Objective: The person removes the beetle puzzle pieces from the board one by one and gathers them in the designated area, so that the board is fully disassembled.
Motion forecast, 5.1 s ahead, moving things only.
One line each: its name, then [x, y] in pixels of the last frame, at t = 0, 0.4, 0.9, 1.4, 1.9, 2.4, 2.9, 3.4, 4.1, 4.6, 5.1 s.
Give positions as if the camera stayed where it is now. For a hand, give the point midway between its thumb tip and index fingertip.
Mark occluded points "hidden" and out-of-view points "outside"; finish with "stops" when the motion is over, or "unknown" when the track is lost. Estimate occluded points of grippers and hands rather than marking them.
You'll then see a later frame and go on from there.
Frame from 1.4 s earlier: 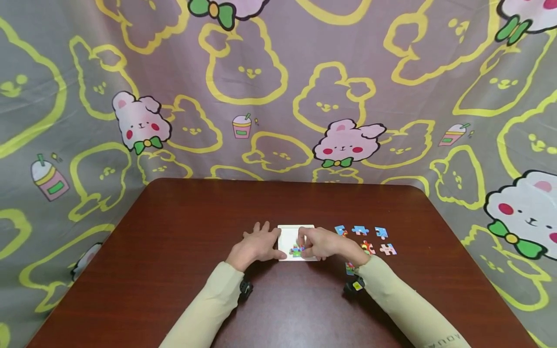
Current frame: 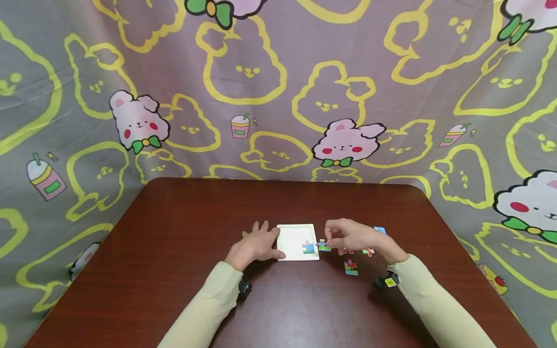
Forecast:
green and blue edge puzzle piece: [324, 246] [340, 251] [360, 260] [373, 268] [374, 269] stops
right hand: [328, 245] [343, 249] [361, 256] [374, 264] [375, 267] [372, 260] [346, 247] [319, 248] [309, 254] [308, 253] [311, 249]

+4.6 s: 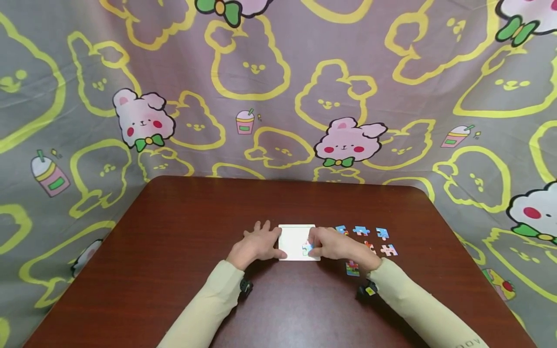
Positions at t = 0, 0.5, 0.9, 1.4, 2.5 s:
blue, green and pink corner puzzle piece: [308, 248] [311, 247] [325, 248] [348, 251] [391, 266]
right hand: [310, 251] [314, 247] [328, 247] [352, 250] [389, 263]

